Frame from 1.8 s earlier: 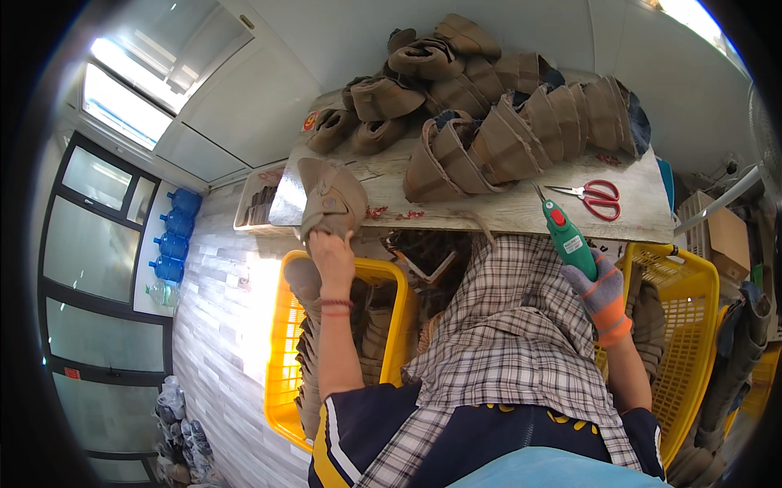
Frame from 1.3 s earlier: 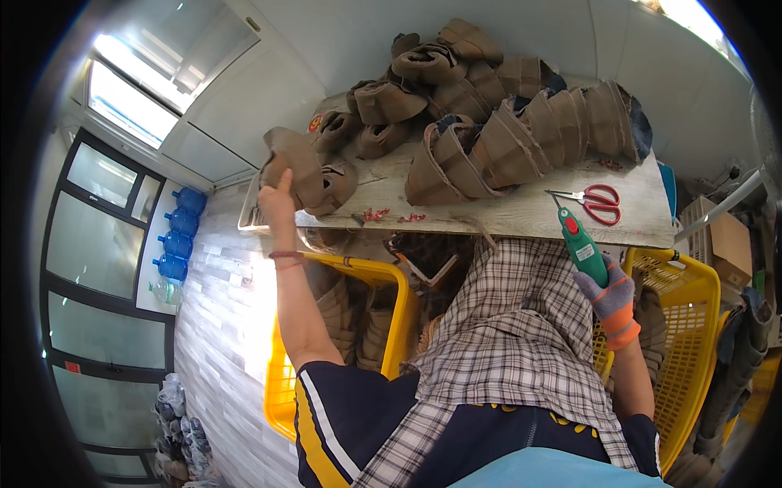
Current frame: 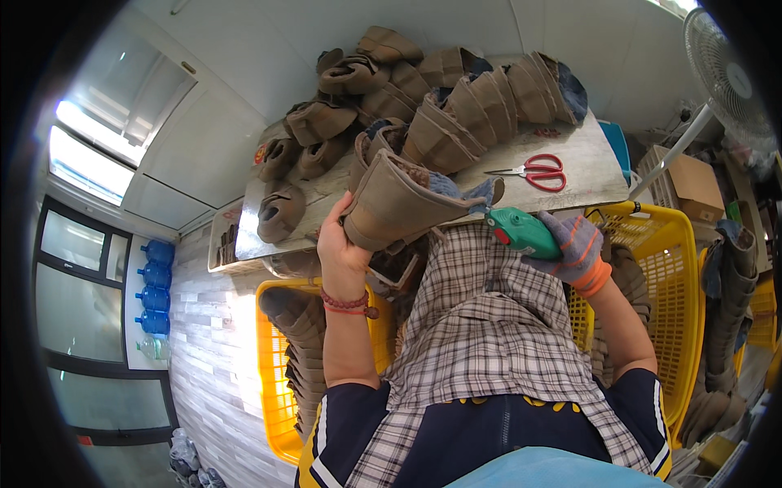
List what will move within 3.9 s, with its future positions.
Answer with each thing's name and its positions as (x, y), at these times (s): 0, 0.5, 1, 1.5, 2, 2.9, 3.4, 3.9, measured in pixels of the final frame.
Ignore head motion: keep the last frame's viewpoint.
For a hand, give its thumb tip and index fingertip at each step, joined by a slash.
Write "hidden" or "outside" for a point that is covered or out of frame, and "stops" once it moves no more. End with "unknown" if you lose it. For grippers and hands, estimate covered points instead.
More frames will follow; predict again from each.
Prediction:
green electric scissors: (523, 232) (504, 235) (487, 227) (494, 206) (537, 193) (547, 217) (506, 216) (532, 221)
brown boot upper: (401, 201) (386, 193) (382, 167) (394, 168) (341, 193) (259, 198) stops
brown boot upper: (376, 142) hidden hidden hidden hidden (379, 180) (326, 191) (402, 180)
left hand: (345, 195)/(362, 182) (323, 208)/(337, 182) (375, 237)/(358, 202) (423, 233)/(430, 214) (338, 263)/(334, 246) (366, 189)/(362, 179) (270, 209)/(281, 196) (340, 182)/(357, 173)
right hand: (531, 257)/(544, 213) (511, 266)/(525, 216) (491, 270)/(502, 219) (493, 253)/(505, 212) (536, 232)/(543, 210) (545, 245)/(554, 226) (513, 244)/(529, 199) (538, 249)/(555, 204)

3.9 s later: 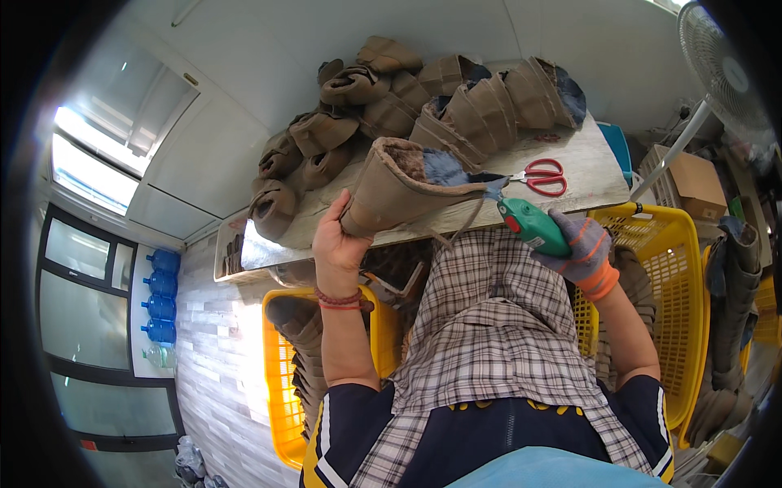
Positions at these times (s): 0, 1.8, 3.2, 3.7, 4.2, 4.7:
green electric scissors: (533, 227) (495, 202) (567, 194) (534, 216) (503, 231) (513, 237)
brown boot upper: (403, 189) (387, 158) (293, 94) (272, 124) stops
brown boot upper: (434, 134) (434, 134) (434, 134) (380, 181) (357, 210) (390, 208)
left hand: (342, 192)/(359, 183) (399, 227)/(398, 206) (292, 109)/(280, 105) (358, 184)/(362, 178) (304, 208)/(322, 200) (340, 197)/(360, 189)
right hand: (539, 255)/(555, 210) (496, 248)/(508, 195) (564, 222)/(568, 212) (534, 243)/(547, 221) (513, 256)/(525, 212) (522, 263)/(535, 218)

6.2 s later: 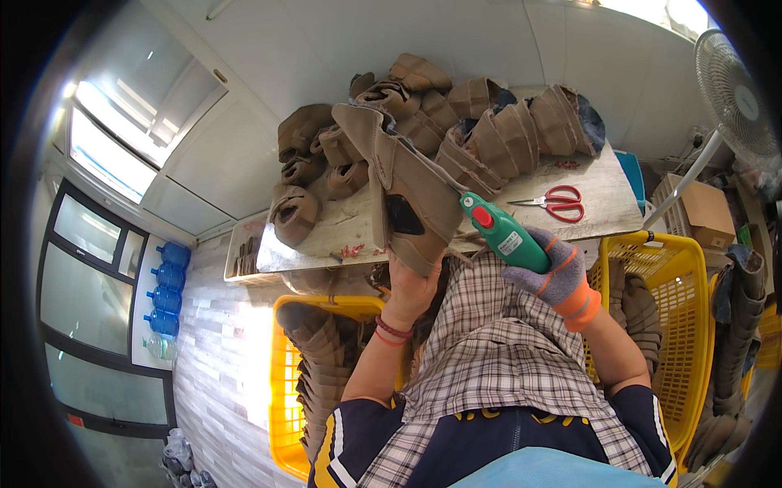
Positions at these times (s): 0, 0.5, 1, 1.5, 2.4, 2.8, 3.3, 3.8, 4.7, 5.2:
green electric scissors: (505, 234) (505, 222) (558, 213) (573, 234) (519, 257) (528, 260) (507, 259) (492, 249) (509, 211) (566, 207)
brown boot upper: (409, 195) (426, 205) (313, 103) (307, 130) stops
brown boot upper: (464, 163) (464, 163) (464, 163) (462, 174) (390, 224) (421, 224) (422, 220) (409, 210) (436, 215) (324, 85)
left hand: (439, 257)/(440, 237) (446, 279)/(457, 261) (344, 152)/(333, 137) (449, 190)/(443, 184) (332, 229)/(345, 220) (363, 225)/(374, 216) (370, 236)/(382, 217) (404, 266)/(394, 234) (442, 288)/(464, 270) (325, 129)/(318, 118)
right hand: (505, 276)/(519, 230) (506, 260)/(518, 228) (556, 242)/(561, 226) (569, 259)/(575, 249) (527, 282)/(540, 240) (535, 284)/(550, 244) (514, 288)/(528, 243) (497, 289)/(505, 239) (511, 242)/(518, 222) (564, 238)/(569, 226)

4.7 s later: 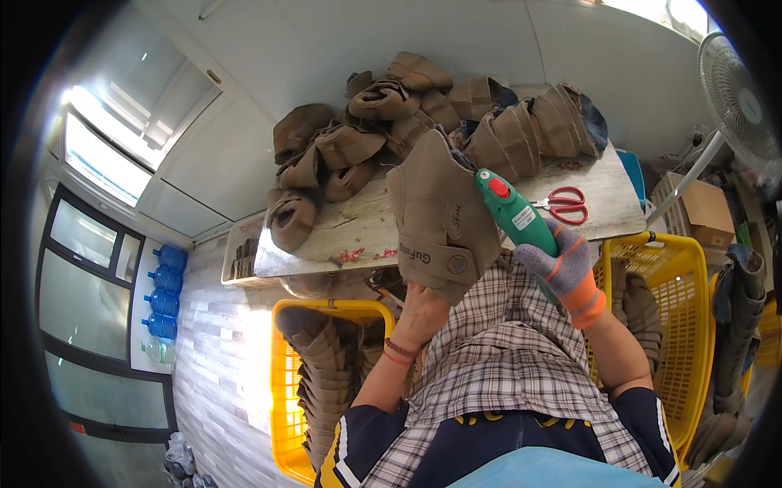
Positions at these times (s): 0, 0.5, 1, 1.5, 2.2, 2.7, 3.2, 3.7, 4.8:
green electric scissors: (516, 216) (572, 211) (572, 233) (522, 247) (512, 253) (503, 246) (509, 231) (523, 202) (575, 231)
brown boot upper: (440, 220) (323, 84) (306, 128) (306, 128) (306, 128) (306, 128) (306, 128) (306, 128) hidden
brown boot upper: (465, 170) (465, 170) (464, 167) (392, 211) (426, 215) (426, 203) (419, 188) (452, 208) (317, 118)
brown boot upper: hidden hidden hidden (494, 160) (494, 160) (494, 160) (494, 160) (494, 160) (457, 161)
left hand: (446, 292)/(468, 274) (323, 130)/(316, 118) (445, 181)/(441, 177) (336, 212)/(346, 207) (371, 218)/(383, 207) (402, 249)/(398, 213) (438, 259)/(440, 243) (452, 282)/(465, 265) (431, 162)/(432, 156)
right hand: (518, 249)/(524, 227) (570, 243)/(575, 230) (569, 258)/(577, 244) (527, 275)/(543, 234) (517, 280)/(533, 240) (505, 283)/(516, 236) (509, 268)/(522, 229) (526, 238)/(531, 217) (569, 257)/(582, 240)

